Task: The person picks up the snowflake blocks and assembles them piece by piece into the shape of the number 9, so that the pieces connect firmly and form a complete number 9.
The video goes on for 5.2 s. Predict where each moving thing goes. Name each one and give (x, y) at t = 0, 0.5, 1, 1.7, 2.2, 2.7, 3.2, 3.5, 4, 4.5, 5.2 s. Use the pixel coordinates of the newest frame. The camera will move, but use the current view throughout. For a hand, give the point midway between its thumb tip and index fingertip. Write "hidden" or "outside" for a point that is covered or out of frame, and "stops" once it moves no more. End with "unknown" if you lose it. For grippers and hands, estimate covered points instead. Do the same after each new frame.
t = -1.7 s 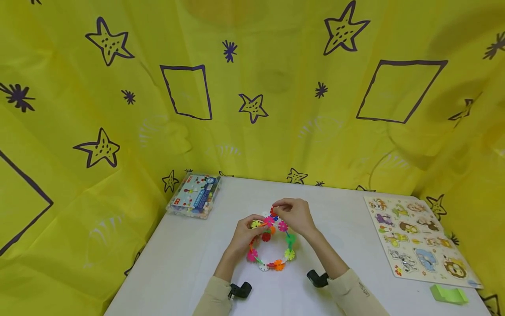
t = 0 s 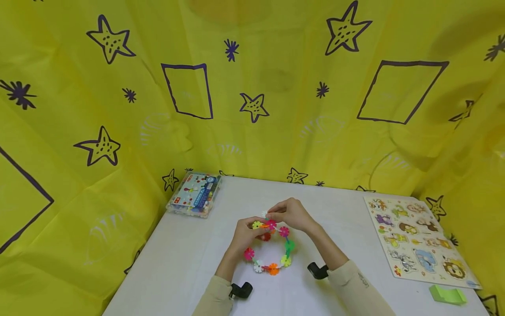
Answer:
blue snowflake block: hidden hidden hidden (275, 217) (268, 210) (262, 212) (261, 213) stops
left hand: (272, 226) (270, 226) (268, 228) (267, 222) (269, 222) (270, 222) (270, 225) (269, 226) (267, 222) (264, 221) (263, 219)

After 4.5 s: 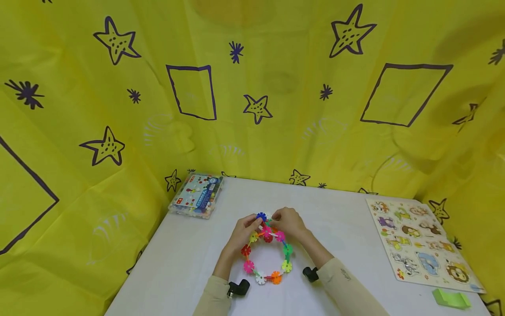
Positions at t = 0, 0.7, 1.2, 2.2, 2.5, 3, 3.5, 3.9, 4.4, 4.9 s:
dark green snowflake block: (271, 222) (270, 218) (268, 211) (267, 212) (265, 212) (264, 212) stops
right hand: (275, 222) (274, 219) (272, 207) (271, 208) (268, 208) (268, 210) (267, 212) (274, 213) (281, 235) (280, 221)

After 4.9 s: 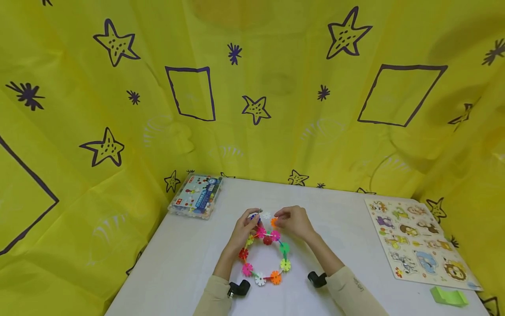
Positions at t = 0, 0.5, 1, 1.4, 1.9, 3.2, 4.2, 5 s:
orange snowflake block: (274, 222) (268, 207) (266, 206) (266, 206) (266, 206) (264, 210) (258, 208) (260, 209)
light green snowflake block: hidden hidden hidden hidden hidden (269, 233) (267, 234) (272, 218)
right hand: (279, 221) (273, 207) (272, 204) (271, 203) (271, 203) (269, 208) (275, 235) (276, 219)

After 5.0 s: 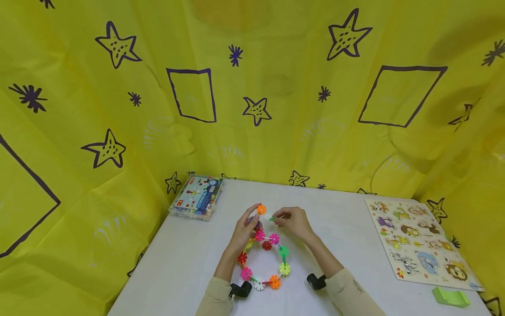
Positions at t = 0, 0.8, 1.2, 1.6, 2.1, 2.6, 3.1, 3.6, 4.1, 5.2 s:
light green snowflake block: (273, 219) (271, 209) (270, 210) (271, 212) (272, 213) (268, 211) (265, 210) (266, 211) stops
red snowflake block: (267, 245) (267, 245) (267, 245) (267, 245) (267, 245) (267, 245) (266, 245) (271, 229) (275, 211) (273, 212)
right hand: (277, 220) (276, 210) (275, 212) (278, 213) (277, 213) (273, 225) (271, 242) (275, 230) (281, 209) (278, 211)

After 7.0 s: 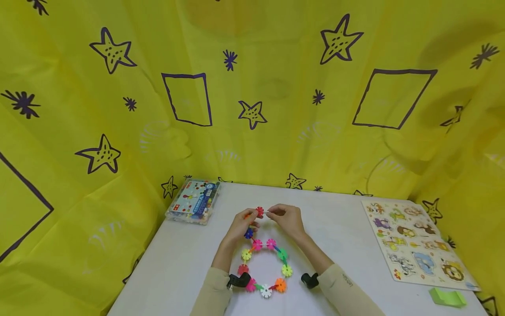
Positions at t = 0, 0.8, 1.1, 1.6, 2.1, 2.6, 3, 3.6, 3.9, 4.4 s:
multicolored snowflake block ring: (265, 268) (268, 272) (270, 273) (274, 273) (276, 272) (276, 268) (269, 264) (258, 251) (260, 246) (262, 231)
red snowflake block: hidden hidden hidden hidden hidden (267, 237) (267, 231) (269, 225) (275, 221) (281, 217)
blue snowflake block: (249, 233) (252, 237) (252, 237) (254, 239) (258, 238) (263, 230) (265, 224) (272, 218) (277, 214) (286, 212)
dark green snowflake block: hidden hidden hidden hidden hidden (265, 223) (269, 218) (277, 214) (284, 212) (293, 213)
orange snowflake block: hidden hidden hidden hidden (259, 221) (266, 217) (273, 213) (283, 213) (289, 210) (299, 214)
light green snowflake block: hidden hidden hidden hidden (265, 217) (273, 213) (279, 212) (289, 215) (296, 214) (304, 218)
red snowflake block: (260, 212) (261, 214) (261, 215) (263, 217) (271, 213) (279, 212) (286, 213) (296, 218) (301, 219) (307, 224)
white snowflake block: (267, 212) (267, 213) (268, 214) (269, 217) (277, 213) (285, 212) (292, 214) (302, 220) hidden hidden
left hand: (262, 212) (263, 211) (264, 212) (266, 213) (268, 225) (262, 265) (256, 253) (250, 237) (251, 228) (252, 223)
right hand: (270, 214) (270, 216) (270, 216) (271, 217) (279, 215) (287, 214) (294, 217) (303, 221) (308, 221) (312, 225)

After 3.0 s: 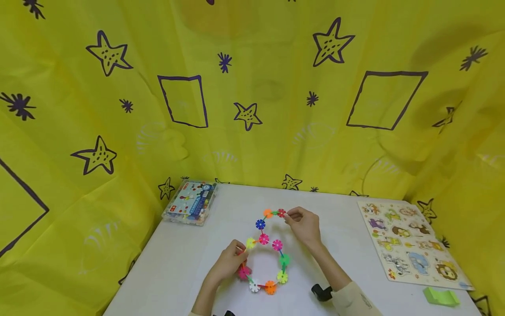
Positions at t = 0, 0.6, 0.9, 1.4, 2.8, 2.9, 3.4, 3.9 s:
multicolored snowflake block ring: (264, 264) (254, 252) (256, 247) (257, 232) (267, 211) (269, 211) (278, 210) (284, 209)
red snowflake block: (262, 232) (265, 225) (270, 221) (277, 217) (289, 221) (290, 223) (291, 230) (288, 230)
blue snowflake block: (260, 225) (267, 218) (273, 214) (281, 213) (296, 222) (298, 225) (297, 234) (292, 236)
dark green snowflake block: (264, 219) (273, 215) (279, 213) (288, 213) (301, 227) (302, 230) (298, 240) hidden
orange snowflake block: (268, 213) (278, 213) (285, 211) (294, 214) (306, 233) (306, 236) (300, 246) (290, 250)
light green snowflake block: (275, 212) (285, 216) (291, 215) (299, 219) (306, 242) (305, 245) (296, 252) (283, 254)
red snowflake block: (282, 213) (291, 219) (297, 219) (302, 224) (306, 252) (304, 255) (292, 259) (277, 259)
white snowflake block: (287, 214) (297, 220) hidden hidden (302, 252) (300, 255) hidden hidden
left hand: (251, 253) (246, 237) (246, 228) (247, 223) (258, 200) (261, 199) (269, 197) (276, 192)
right hand: (289, 217) (298, 221) (303, 222) (307, 225) (307, 244) (306, 244) (300, 246) (294, 243)

